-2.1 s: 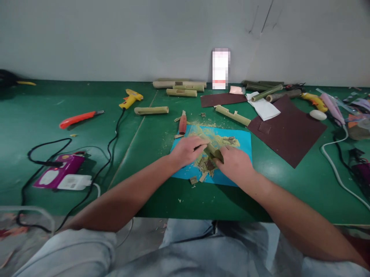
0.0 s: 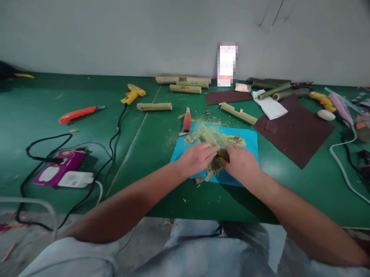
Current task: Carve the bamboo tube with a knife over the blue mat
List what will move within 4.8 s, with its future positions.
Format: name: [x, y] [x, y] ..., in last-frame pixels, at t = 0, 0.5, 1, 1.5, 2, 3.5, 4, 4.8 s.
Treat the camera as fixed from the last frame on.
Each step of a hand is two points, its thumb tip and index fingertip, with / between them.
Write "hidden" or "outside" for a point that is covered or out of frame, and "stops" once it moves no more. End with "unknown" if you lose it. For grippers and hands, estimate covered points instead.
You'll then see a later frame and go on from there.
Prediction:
short green bamboo tube with slanted end and notch: [215, 147] [217, 149] [218, 149] [218, 148] [218, 148] [218, 150] [217, 146] [221, 135]
small thin knife blade: [210, 153] [210, 150] [209, 149] [207, 143] [205, 142] [208, 146] [202, 137] [197, 132]
left hand: [211, 145]/[215, 142] [211, 143]/[214, 139] [210, 141]/[214, 138] [211, 142]/[214, 139] [210, 139]/[212, 138] [210, 140]/[214, 137] [206, 136]/[210, 132] [197, 133]/[203, 129]
right hand: [222, 156]/[226, 155] [221, 156]/[226, 155] [221, 157]/[226, 155] [221, 157]/[226, 155] [221, 157]/[226, 155] [223, 156]/[225, 155] [222, 157]/[225, 154] [229, 146]/[227, 140]

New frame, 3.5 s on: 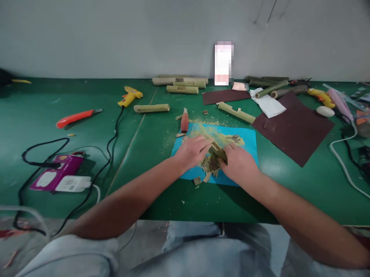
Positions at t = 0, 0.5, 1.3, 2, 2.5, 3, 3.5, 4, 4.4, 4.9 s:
short green bamboo tube with slanted end and notch: [216, 151] [214, 147] [218, 135] [234, 133] [230, 139] [227, 140] [227, 135] [226, 135] [218, 138] [216, 147]
small thin knife blade: [205, 147] [199, 137] [194, 133] [196, 133] [196, 134] [196, 133] [197, 134] [196, 132] [193, 132] [199, 138]
left hand: [207, 140]/[211, 138] [203, 136]/[207, 132] [193, 134]/[199, 130] [196, 133]/[202, 131] [197, 134]/[203, 130] [197, 134]/[203, 130] [198, 134]/[204, 131] [197, 133]/[202, 129] [195, 132]/[200, 128] [205, 138]/[208, 135]
right hand: [221, 157]/[223, 155] [220, 157]/[223, 154] [226, 146]/[224, 140] [229, 140]/[230, 135] [224, 144]/[224, 138] [226, 146]/[225, 141] [226, 143]/[226, 139] [227, 145]/[227, 140] [229, 150]/[228, 146] [221, 154]/[223, 152]

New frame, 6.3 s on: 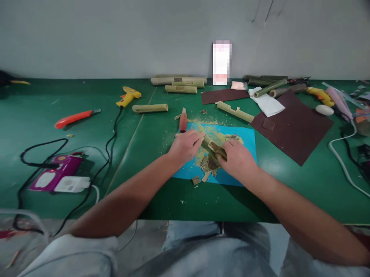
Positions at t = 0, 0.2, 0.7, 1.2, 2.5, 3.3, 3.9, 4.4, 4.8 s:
small thin knife blade: [198, 140] [197, 141] [206, 150] [205, 148] [208, 149] [206, 147] [194, 136] [203, 149] [207, 153]
left hand: [204, 142]/[207, 139] [204, 141]/[207, 138] [209, 147]/[211, 143] [210, 146]/[213, 142] [210, 145]/[212, 143] [211, 147]/[215, 143] [199, 134]/[202, 133] [205, 144]/[206, 144] [210, 149]/[211, 148]

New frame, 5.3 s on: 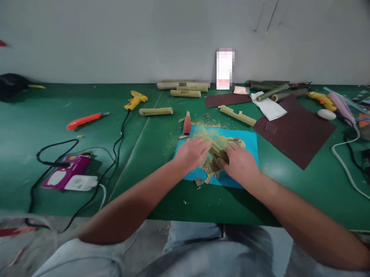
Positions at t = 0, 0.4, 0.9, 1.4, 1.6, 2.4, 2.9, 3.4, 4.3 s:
small thin knife blade: [205, 148] [200, 142] [212, 154] [199, 143] [215, 158] [199, 143] [214, 160] [204, 148] [199, 140]
left hand: [211, 148]/[210, 147] [209, 146]/[208, 147] [211, 149]/[211, 149] [210, 147]/[210, 148] [216, 154]/[215, 156] [210, 148]/[212, 147] [213, 152]/[215, 151] [211, 148]/[213, 148] [202, 138]/[206, 135]

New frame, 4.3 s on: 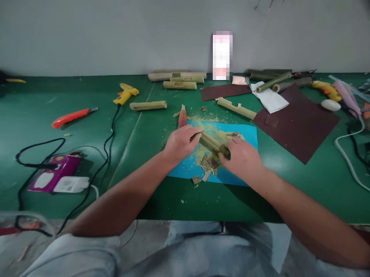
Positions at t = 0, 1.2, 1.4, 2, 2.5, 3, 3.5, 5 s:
small thin knife blade: [196, 135] [195, 137] [206, 149] [204, 141] [204, 140] [204, 140] [203, 141] [197, 132]
left hand: [199, 133]/[203, 131] [206, 140]/[209, 139] [208, 144]/[212, 143] [210, 139]/[212, 138] [210, 139]/[213, 138] [210, 139]/[213, 138] [209, 140]/[212, 138] [202, 131]/[204, 128]
right hand: [222, 152]/[226, 151] [221, 153]/[226, 152] [221, 154]/[227, 152] [211, 161]/[215, 159] [204, 180]/[201, 179] [205, 171]/[205, 169] [235, 136]/[231, 133] [223, 148]/[227, 147]

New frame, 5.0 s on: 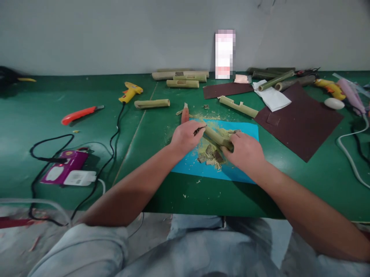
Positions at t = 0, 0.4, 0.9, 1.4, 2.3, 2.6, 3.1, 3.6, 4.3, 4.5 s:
small thin knife blade: [199, 129] [199, 129] [202, 133] [205, 137] [211, 144] [211, 145] [202, 132] [201, 131] [201, 131] [207, 140]
left hand: [204, 129]/[207, 126] [204, 129]/[206, 126] [210, 135]/[213, 133] unknown

